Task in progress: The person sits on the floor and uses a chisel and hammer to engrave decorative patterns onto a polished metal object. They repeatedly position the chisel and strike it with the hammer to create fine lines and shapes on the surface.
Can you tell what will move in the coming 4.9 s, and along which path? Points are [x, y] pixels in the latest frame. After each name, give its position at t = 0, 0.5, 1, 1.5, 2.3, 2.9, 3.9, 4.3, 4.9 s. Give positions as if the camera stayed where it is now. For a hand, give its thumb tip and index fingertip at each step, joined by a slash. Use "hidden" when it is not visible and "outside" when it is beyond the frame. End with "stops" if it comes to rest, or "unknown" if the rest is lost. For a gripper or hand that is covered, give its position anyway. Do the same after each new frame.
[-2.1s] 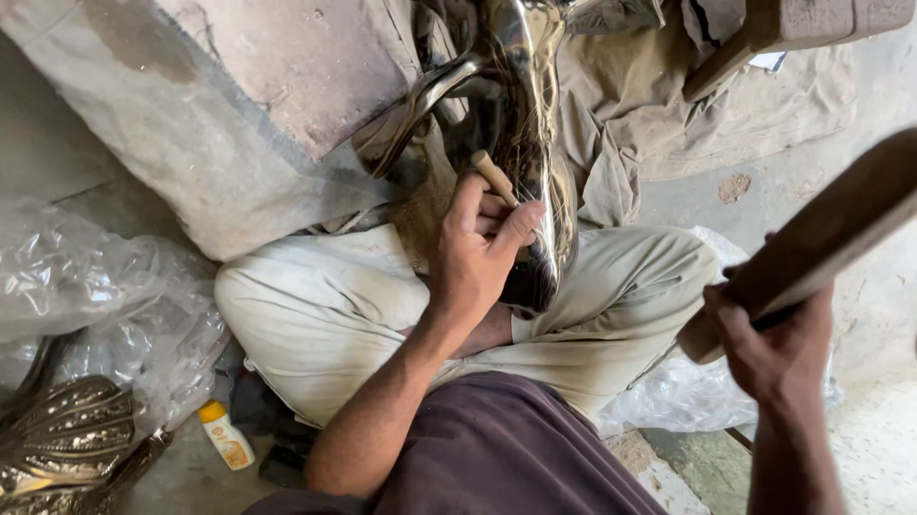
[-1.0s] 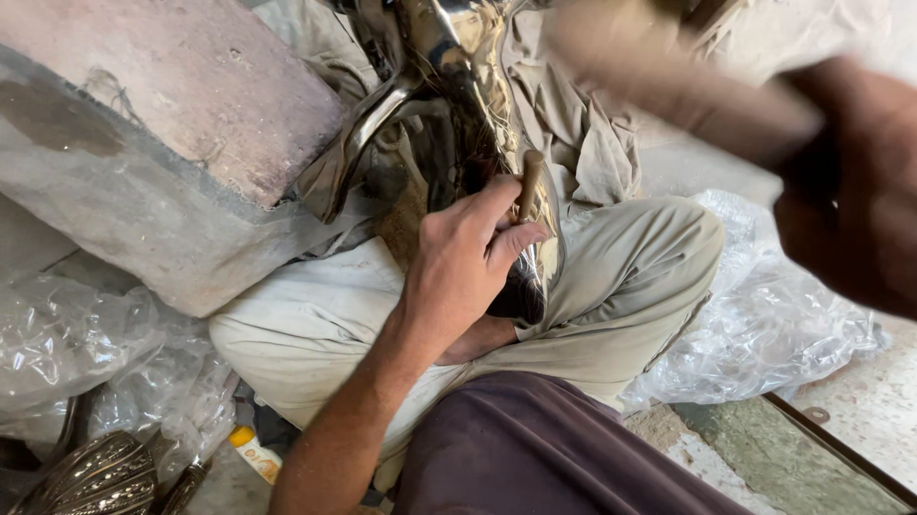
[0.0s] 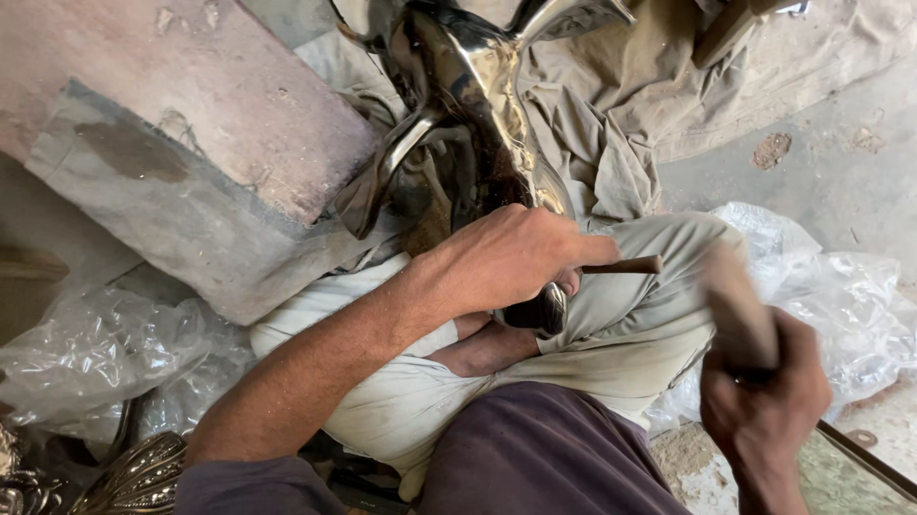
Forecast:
wooden mallet stick: [745, 336] [751, 307] [805, 273] [650, 167] [594, 88] [697, 175] [667, 315] [659, 309] [705, 234]
small engraving chisel: [609, 266] [571, 219] [598, 237] [508, 213] [446, 217] [512, 228] [538, 226] [567, 245] [535, 231]
left hand: [566, 256]/[603, 257] [570, 255]/[574, 208] [552, 232]/[593, 226] [521, 238]/[507, 209] [478, 229]/[460, 242] [517, 257]/[506, 226] [544, 252]/[560, 235] [527, 247]/[575, 231] [532, 264]/[532, 235]
right hand: [717, 348]/[767, 311] [714, 340]/[752, 313] [733, 297]/[773, 272] [690, 165]/[685, 129] [622, 112]/[582, 78] [739, 187]/[720, 137] [659, 338]/[683, 304] [665, 326]/[678, 287] [719, 254]/[728, 210]

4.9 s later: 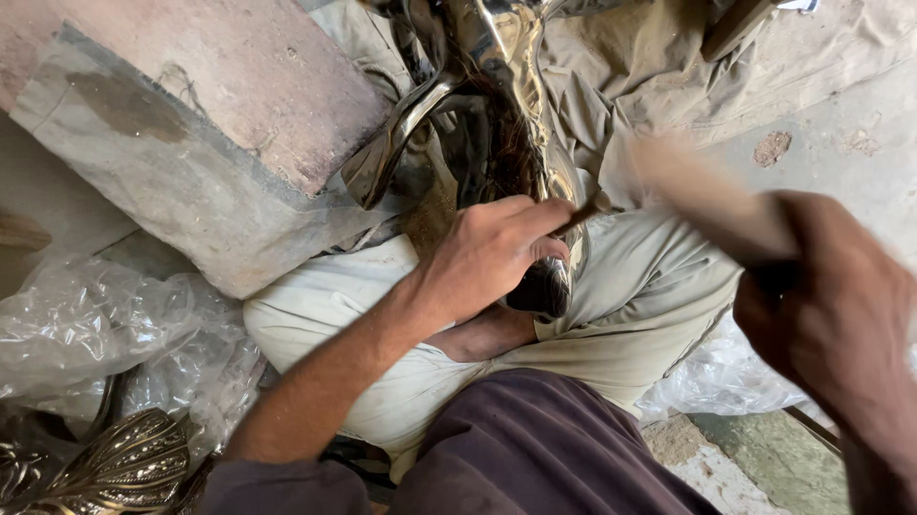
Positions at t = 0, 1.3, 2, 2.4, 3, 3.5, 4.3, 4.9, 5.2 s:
wooden mallet stick: [752, 229] [697, 166] [761, 179] [760, 293] [715, 346] [665, 330] [763, 348] [732, 286] [767, 235]
small engraving chisel: [573, 219] [491, 223] [573, 213] [625, 252] [609, 300] [612, 254] [616, 293] [581, 261] [560, 238]
left hand: [567, 253]/[569, 223] [531, 228]/[508, 239] [584, 255]/[562, 218] [605, 286]/[616, 248] [583, 284]/[619, 287] [591, 273]/[619, 247] [576, 272]/[626, 282] [557, 268]/[599, 246] [561, 265]/[569, 228]
right hand: [765, 251]/[781, 205] [748, 177]/[720, 128] [803, 216]/[781, 176] [761, 323]/[779, 267] [718, 352]/[755, 335] [670, 372]/[688, 328] [699, 345]/[749, 333] [736, 298]/[779, 272] [750, 262]/[774, 207]

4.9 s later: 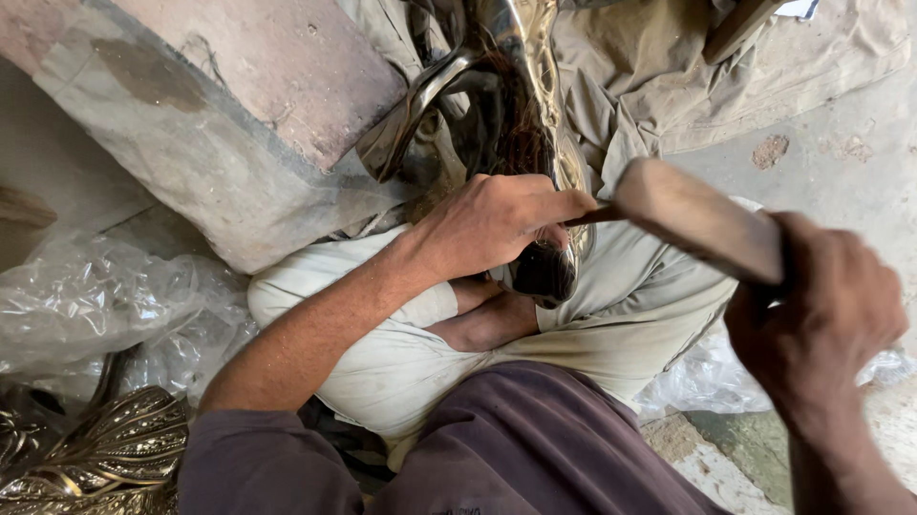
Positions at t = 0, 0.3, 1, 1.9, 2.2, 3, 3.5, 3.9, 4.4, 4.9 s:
wooden mallet stick: [738, 240] [771, 181] [610, 88] [673, 118] [747, 229] [743, 269] [662, 249] [777, 210] [654, 59] [579, 72]
small engraving chisel: [585, 219] [563, 197] [490, 178] [516, 185] [562, 216] [587, 223] [558, 170] [581, 192] [484, 158] [456, 176]
left hand: [560, 228]/[602, 200] [565, 224]/[572, 186] [517, 200]/[499, 193] [541, 216]/[518, 203] [562, 238]/[577, 198] [572, 227]/[608, 208] [561, 208]/[567, 166] [539, 188]/[572, 182] [500, 183]/[485, 165] [475, 181]/[461, 187]
right hand: [743, 253]/[786, 221] [755, 211]/[777, 150] [688, 100]/[674, 62] [725, 129]/[704, 81] [779, 254]/[788, 195] [752, 279]/[784, 258] [678, 277]/[690, 230] [734, 222]/[777, 186] [693, 101]/[681, 56] [639, 76]/[587, 34]

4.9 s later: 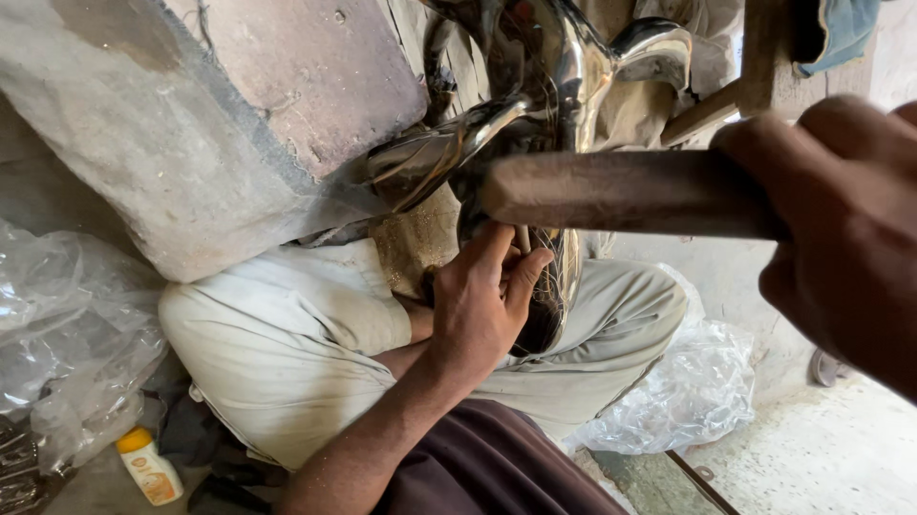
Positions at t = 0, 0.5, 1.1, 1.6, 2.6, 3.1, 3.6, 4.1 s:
wooden mallet stick: [709, 193] [718, 238] [727, 190] [763, 312] [715, 322] [581, 362] [728, 337] [752, 256]
small engraving chisel: [523, 240] [495, 222] [535, 226] [621, 275] [394, 198] [550, 43] [571, 184] [593, 323]
polished brass elephant figure: [542, 140] [542, 140] [542, 140] [542, 140] [542, 140] [541, 148] [615, 180] [579, 218]
left hand: [548, 254]/[523, 251] [534, 243]/[512, 242] [559, 253]/[539, 232] [586, 262]/[615, 259] [428, 217]/[426, 198] [502, 68]/[495, 39] [606, 209]/[582, 188] [612, 326]/[578, 323]
right hand: [773, 221]/[737, 164] [780, 267]/[737, 209] [785, 211]/[770, 158] [762, 335]/[800, 296] [651, 360]/[679, 334] [579, 365]/[567, 335] [704, 337]/[700, 317] [735, 276]/[715, 250]

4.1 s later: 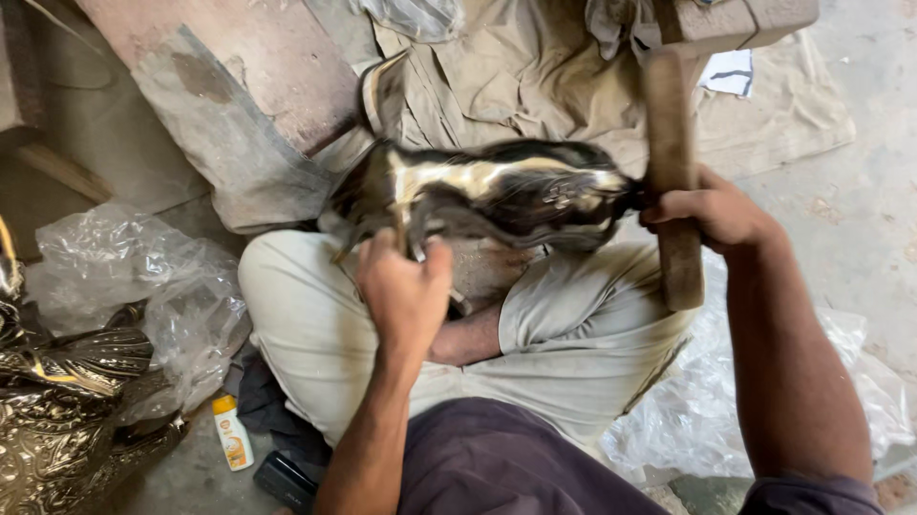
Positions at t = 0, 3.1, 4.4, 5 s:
wooden mallet stick: [673, 183] [384, 245] [623, 232] [603, 185]
small engraving chisel: [417, 240] hidden [260, 179] [271, 185]
polished brass elephant figure: [480, 193] [325, 212] [429, 224] [463, 197]
left hand: [432, 239]/[409, 245] [84, 110]/[88, 111] [256, 196]/[269, 201] [269, 197]/[290, 217]
right hand: [661, 209]/[644, 194] [399, 187]/[429, 164] [572, 258]/[567, 233] [610, 166]/[591, 163]

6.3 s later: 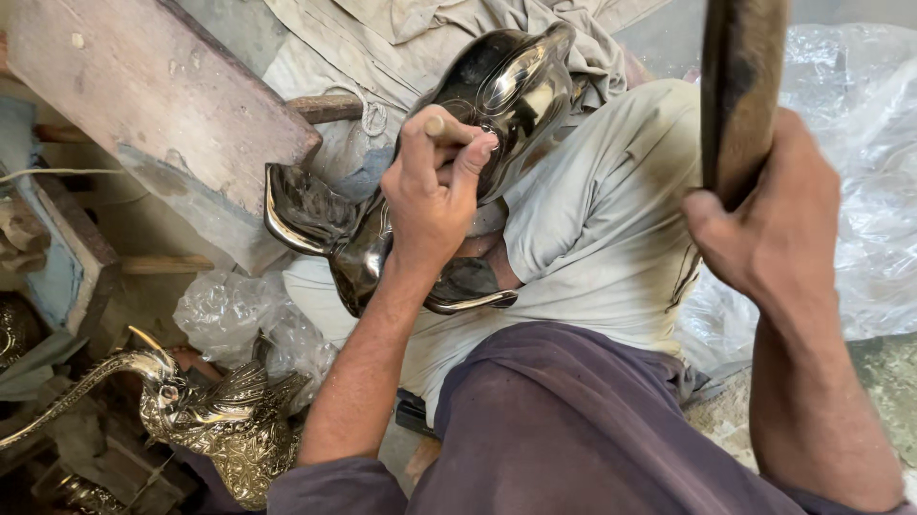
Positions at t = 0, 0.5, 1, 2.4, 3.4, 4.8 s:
wooden mallet stick: [738, 129] [632, 116] [761, 117] [715, 170] [677, 202] [730, 167]
small engraving chisel: [456, 133] [451, 173] [512, 122] [547, 142] [547, 158] [516, 124]
left hand: [486, 137]/[453, 120] [478, 151]/[456, 125] [522, 146]/[515, 98] [527, 176]/[537, 134] [530, 184]/[537, 145] [516, 158]/[513, 107]
right hand: [702, 186]/[746, 130] [715, 101]/[696, 84] [769, 162]/[778, 113] [692, 235]/[714, 169] [693, 247]/[706, 194] [689, 233]/[737, 156]

